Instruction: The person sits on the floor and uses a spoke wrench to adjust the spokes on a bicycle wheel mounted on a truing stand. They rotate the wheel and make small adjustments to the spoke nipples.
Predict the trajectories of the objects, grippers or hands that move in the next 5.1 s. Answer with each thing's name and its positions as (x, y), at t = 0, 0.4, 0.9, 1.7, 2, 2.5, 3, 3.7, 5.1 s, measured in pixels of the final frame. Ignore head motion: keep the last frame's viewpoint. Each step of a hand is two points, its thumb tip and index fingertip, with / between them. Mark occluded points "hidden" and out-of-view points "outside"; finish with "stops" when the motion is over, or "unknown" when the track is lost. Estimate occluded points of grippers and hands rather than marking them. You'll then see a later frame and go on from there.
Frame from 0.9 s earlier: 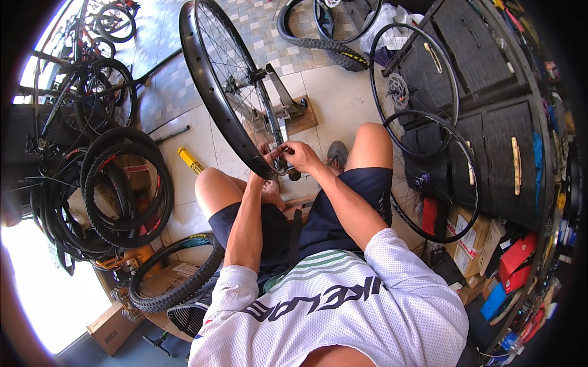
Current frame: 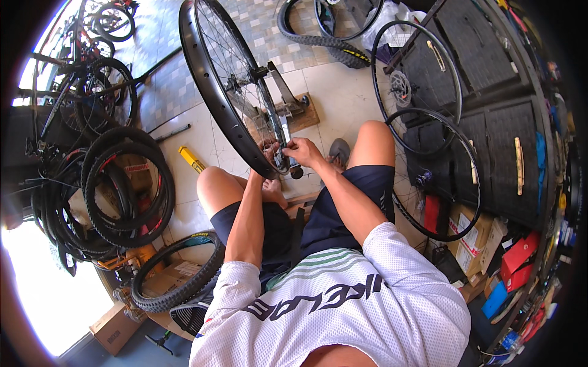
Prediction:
small round green spoke wrench: (284, 150) (283, 153) (283, 150) (290, 122) (294, 114) (304, 117) (297, 119) (296, 119) (295, 123)
left hand: (277, 141)/(276, 140) (278, 146)/(279, 149) (282, 145)/(278, 153) (275, 135)/(270, 134) (275, 130)/(278, 131) (272, 129)/(275, 132) (249, 125)/(263, 133) (275, 133)/(276, 130) (255, 129)/(260, 128)
right hand: (283, 150)/(288, 149) (281, 155)/(288, 152) (284, 154)/(284, 150) (295, 126)/(299, 125) (301, 118)/(304, 115) (307, 121)/(311, 118) (297, 121)/(301, 117) (299, 123)/(303, 119) (295, 126)/(299, 122)

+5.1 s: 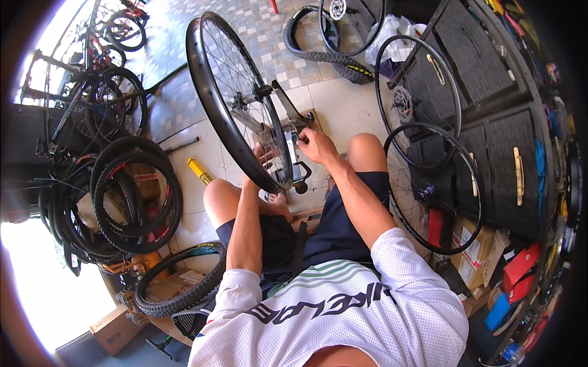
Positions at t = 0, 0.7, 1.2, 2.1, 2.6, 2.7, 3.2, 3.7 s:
small round green spoke wrench: (300, 139) (301, 139) (301, 139) (301, 139) (302, 139) (301, 140) (298, 144) (285, 161)
left hand: (261, 144)/(266, 144) (270, 146)/(274, 144) (268, 147)/(272, 145) (268, 148)/(272, 147) (260, 146)/(267, 146) (264, 146)/(267, 146) (270, 146)/(271, 143) (273, 151)/(274, 149)
right hand: (299, 142)/(303, 139) (301, 142)/(304, 139) (300, 143)/(304, 140) (301, 142)/(306, 140) (302, 143)/(306, 140) (301, 143)/(306, 140) (299, 148)/(303, 144) (285, 165)/(290, 161)

